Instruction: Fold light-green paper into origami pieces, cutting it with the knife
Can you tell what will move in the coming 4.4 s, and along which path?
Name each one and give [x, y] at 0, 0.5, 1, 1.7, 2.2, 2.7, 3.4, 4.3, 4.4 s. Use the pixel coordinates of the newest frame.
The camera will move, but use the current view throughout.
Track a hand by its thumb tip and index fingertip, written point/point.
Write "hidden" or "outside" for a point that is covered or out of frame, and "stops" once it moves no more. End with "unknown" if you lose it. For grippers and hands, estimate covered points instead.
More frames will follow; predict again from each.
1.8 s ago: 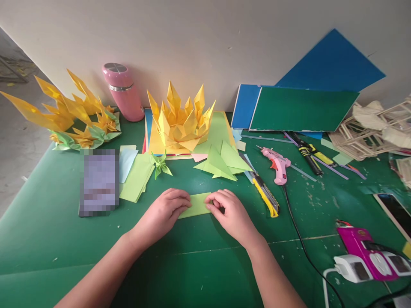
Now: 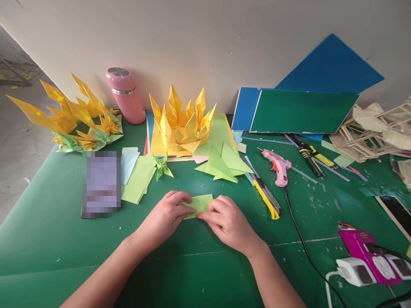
light-green folded paper: [196, 206] [198, 207] [197, 207] [198, 207] [199, 207] [198, 198] [189, 216] [195, 205] [197, 206]
left hand: [185, 208]/[195, 214] [184, 208]/[195, 214] [177, 207]/[196, 213] [183, 208]/[195, 213] [185, 207]/[191, 217] [186, 200]/[179, 188] [191, 203]/[196, 198] [192, 214]/[202, 198] [202, 240]/[205, 201]
right hand: [203, 213]/[196, 218] [226, 210]/[213, 216] [204, 219]/[191, 221] [218, 211]/[208, 221] [209, 201]/[202, 186] [211, 202]/[211, 197] [201, 216]/[182, 218] [199, 211]/[192, 210] [199, 209]/[193, 211]

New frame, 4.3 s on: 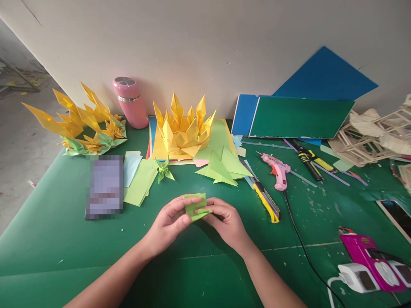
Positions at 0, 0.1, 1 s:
left hand: [193, 215]/[202, 201] [203, 240]/[206, 204] [196, 207]/[193, 195]
right hand: [200, 213]/[192, 213] [200, 211]/[193, 213] [199, 212]/[205, 206]

